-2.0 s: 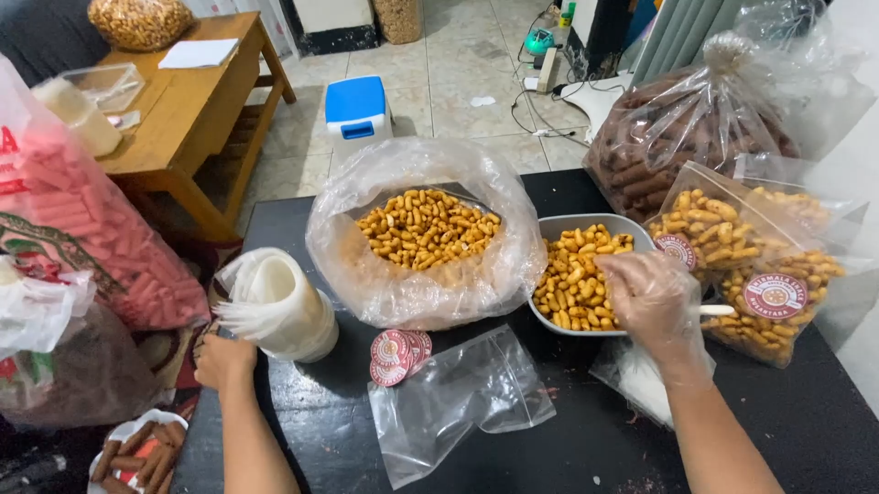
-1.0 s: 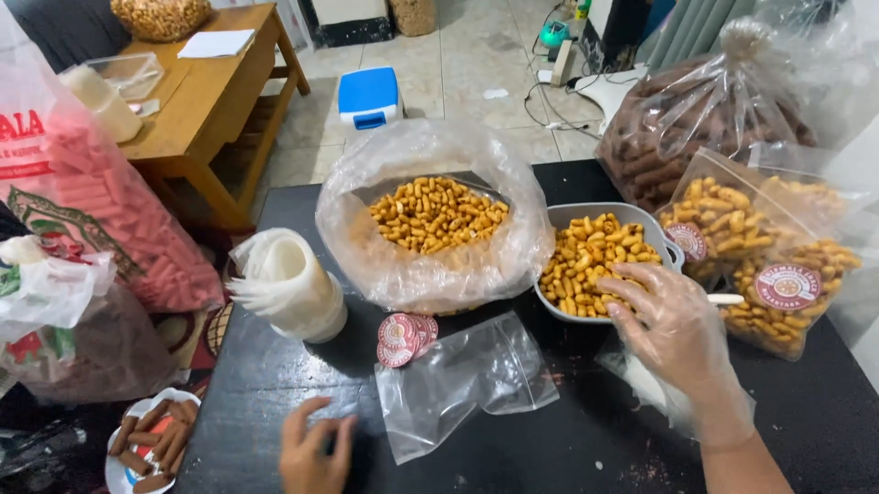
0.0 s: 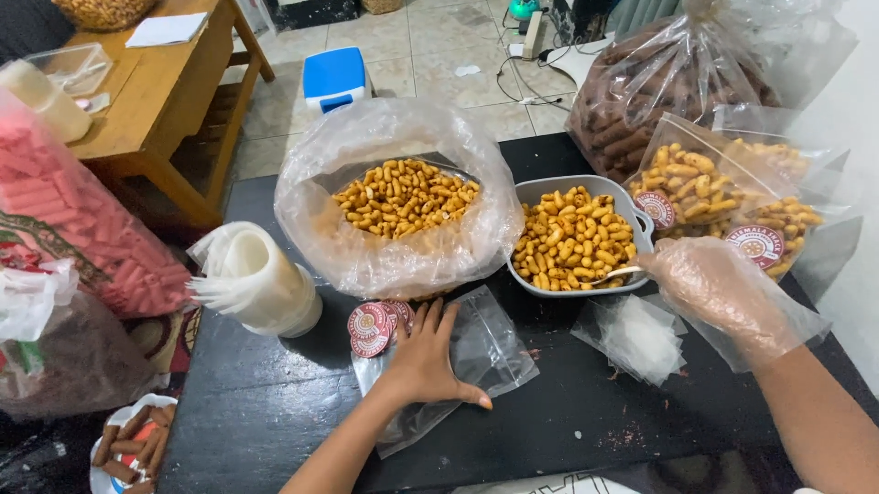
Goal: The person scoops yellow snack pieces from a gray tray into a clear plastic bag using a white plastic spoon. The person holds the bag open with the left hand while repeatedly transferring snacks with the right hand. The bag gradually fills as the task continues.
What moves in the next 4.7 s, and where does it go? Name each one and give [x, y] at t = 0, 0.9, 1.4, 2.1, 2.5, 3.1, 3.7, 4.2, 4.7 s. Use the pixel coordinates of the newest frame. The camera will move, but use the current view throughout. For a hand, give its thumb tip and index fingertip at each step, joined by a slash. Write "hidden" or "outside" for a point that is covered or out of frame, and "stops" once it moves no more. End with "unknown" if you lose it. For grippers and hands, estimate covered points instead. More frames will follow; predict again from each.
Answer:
white plastic spoon: [625, 272] [630, 259] [621, 260] [526, 297] [516, 324] [513, 309] [500, 311] [634, 234] [605, 258]
clear plastic zip bag: [460, 360] [477, 344] [485, 345] [483, 359] [483, 352] [489, 330] [491, 332] [479, 331] [480, 333]
left hand: [491, 406]/[457, 300] [507, 357]/[477, 280] [514, 351]/[475, 279] [521, 376]/[484, 281] [523, 367]/[485, 287] [504, 357]/[465, 283] [522, 360]/[473, 298] [486, 345]/[456, 290] [490, 343]/[458, 286]
right hand: [681, 273]/[658, 273] [696, 271]/[662, 251] [682, 262]/[647, 252] [579, 300]/[547, 283] [549, 311]/[524, 271] [542, 270]/[542, 271] [521, 270]/[535, 281] [665, 239]/[666, 224] [623, 257]/[621, 251]

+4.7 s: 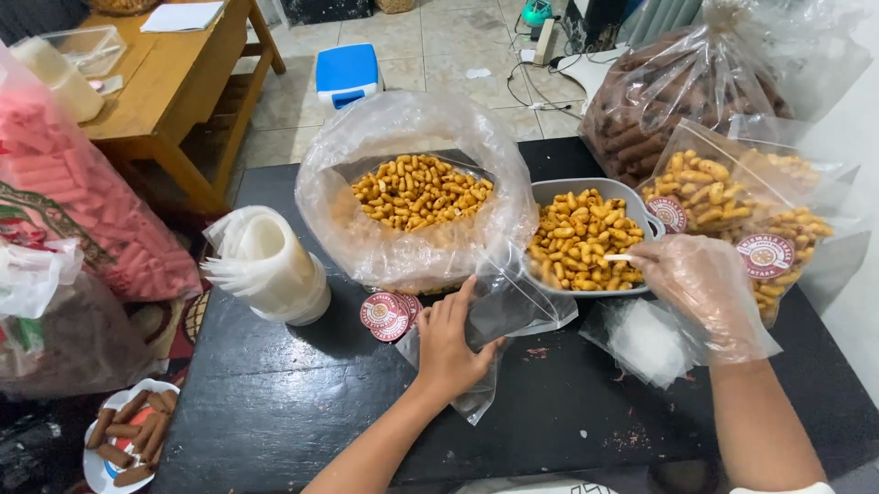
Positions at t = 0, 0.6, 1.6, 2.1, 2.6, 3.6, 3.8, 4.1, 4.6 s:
white plastic spoon: [622, 257] [632, 254] [636, 239] [611, 248] [630, 243] [648, 224] [643, 226] [667, 217] [650, 223]
right hand: [638, 258]/[636, 252] [670, 255]/[657, 246] [680, 234]/[664, 239] [630, 250]/[621, 243] [665, 246]/[652, 238] [680, 225]/[678, 216] [660, 225]/[681, 170] [705, 200]/[699, 198] [678, 205]/[684, 199]

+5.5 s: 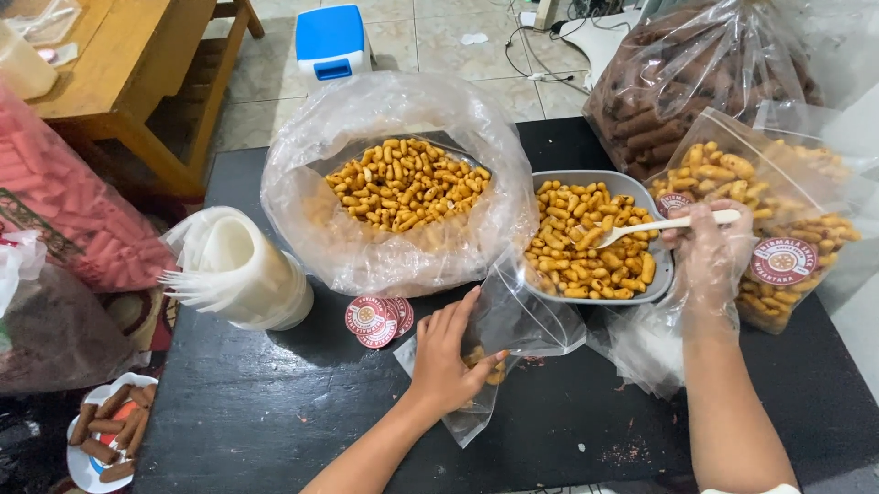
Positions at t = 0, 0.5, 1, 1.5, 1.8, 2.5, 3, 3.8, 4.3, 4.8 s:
white plastic spoon: [655, 226] [648, 243] [697, 242] [662, 237] [636, 236] [631, 252] [684, 236] [658, 242] [631, 244] [647, 241]
right hand: [696, 205]/[711, 207] [699, 219]/[712, 217] [748, 226]/[758, 221] [696, 209]/[708, 207] [667, 216]/[676, 212] [677, 230]/[684, 225] [735, 212]/[748, 216] [703, 209]/[710, 207] [661, 216]/[671, 213] [712, 215]/[718, 218]

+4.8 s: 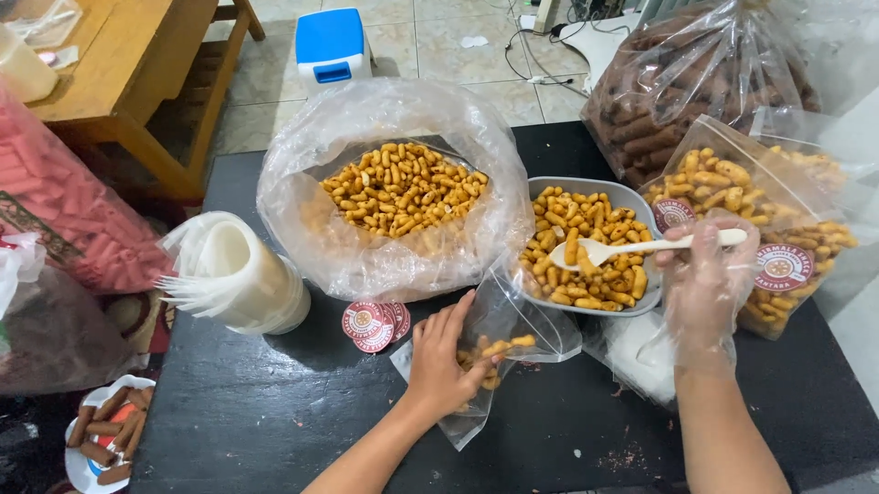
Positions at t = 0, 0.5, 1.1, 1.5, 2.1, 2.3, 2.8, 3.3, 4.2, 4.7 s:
white plastic spoon: [643, 247] [613, 255] [662, 241] [643, 234] [639, 237] [635, 237] [647, 239] [620, 262] [633, 237] [657, 248]
right hand: [707, 222]/[713, 224] [659, 228]/[668, 226] [727, 231]/[731, 230] [679, 217]/[685, 218] [685, 215]/[694, 218] [679, 216]/[687, 218] [701, 216]/[706, 217] [681, 253]/[679, 252] [669, 220]/[675, 221] [720, 233]/[728, 230]

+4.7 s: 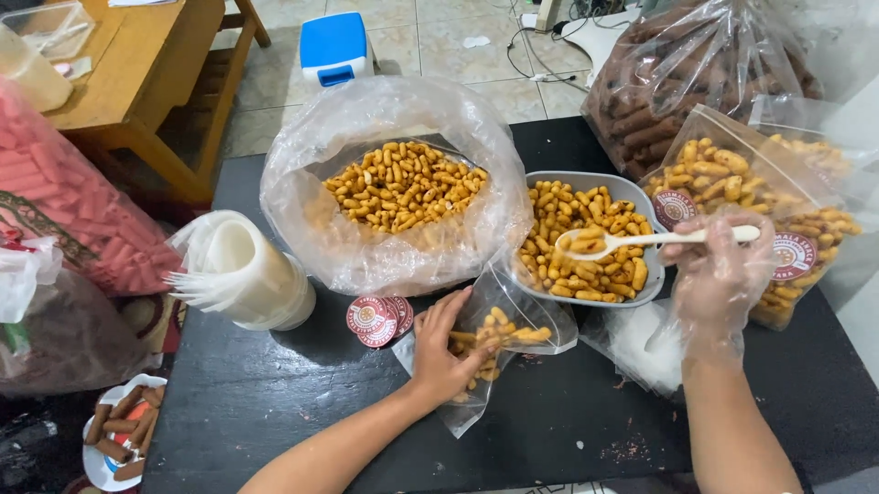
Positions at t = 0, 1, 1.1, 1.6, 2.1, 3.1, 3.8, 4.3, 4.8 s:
white plastic spoon: [654, 239] [641, 247] [652, 243] [587, 243] [701, 234] [653, 233] [656, 228] [616, 262] [680, 214]
right hand: [716, 223]/[724, 220] [674, 216]/[686, 230] [703, 215]/[711, 224] [633, 230]/[616, 225] [786, 226]/[771, 218] [690, 207]/[682, 212] [703, 217]/[710, 212] [672, 238]/[657, 244] [715, 210]/[703, 211]

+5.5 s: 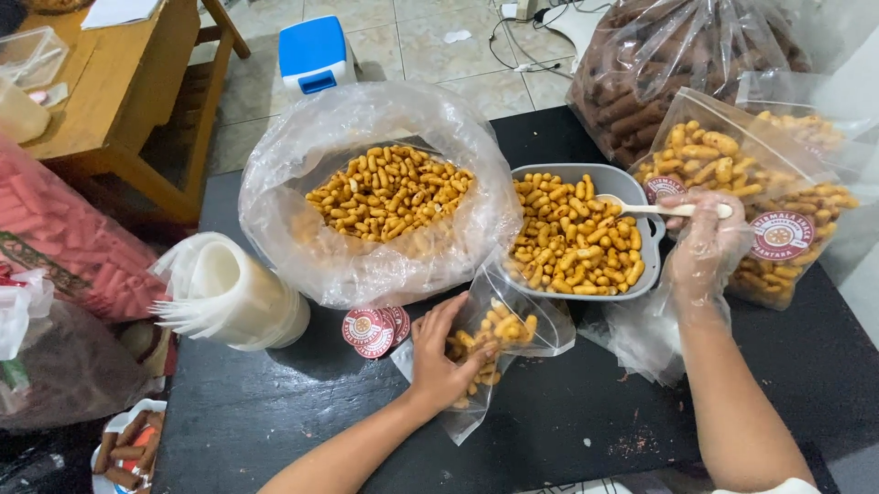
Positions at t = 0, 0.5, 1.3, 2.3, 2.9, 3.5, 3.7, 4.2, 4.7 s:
white plastic spoon: [657, 209] [636, 215] [637, 228] [634, 228] [633, 220] [591, 272] [630, 237] [564, 240] [562, 239]
right hand: [707, 197]/[694, 198] [683, 199]/[671, 198] [704, 206]/[694, 205] [670, 204]/[660, 211] [683, 203]/[676, 203] [639, 250]/[629, 255] [705, 227]/[682, 229] [592, 264]/[580, 264] [596, 262]/[590, 261]

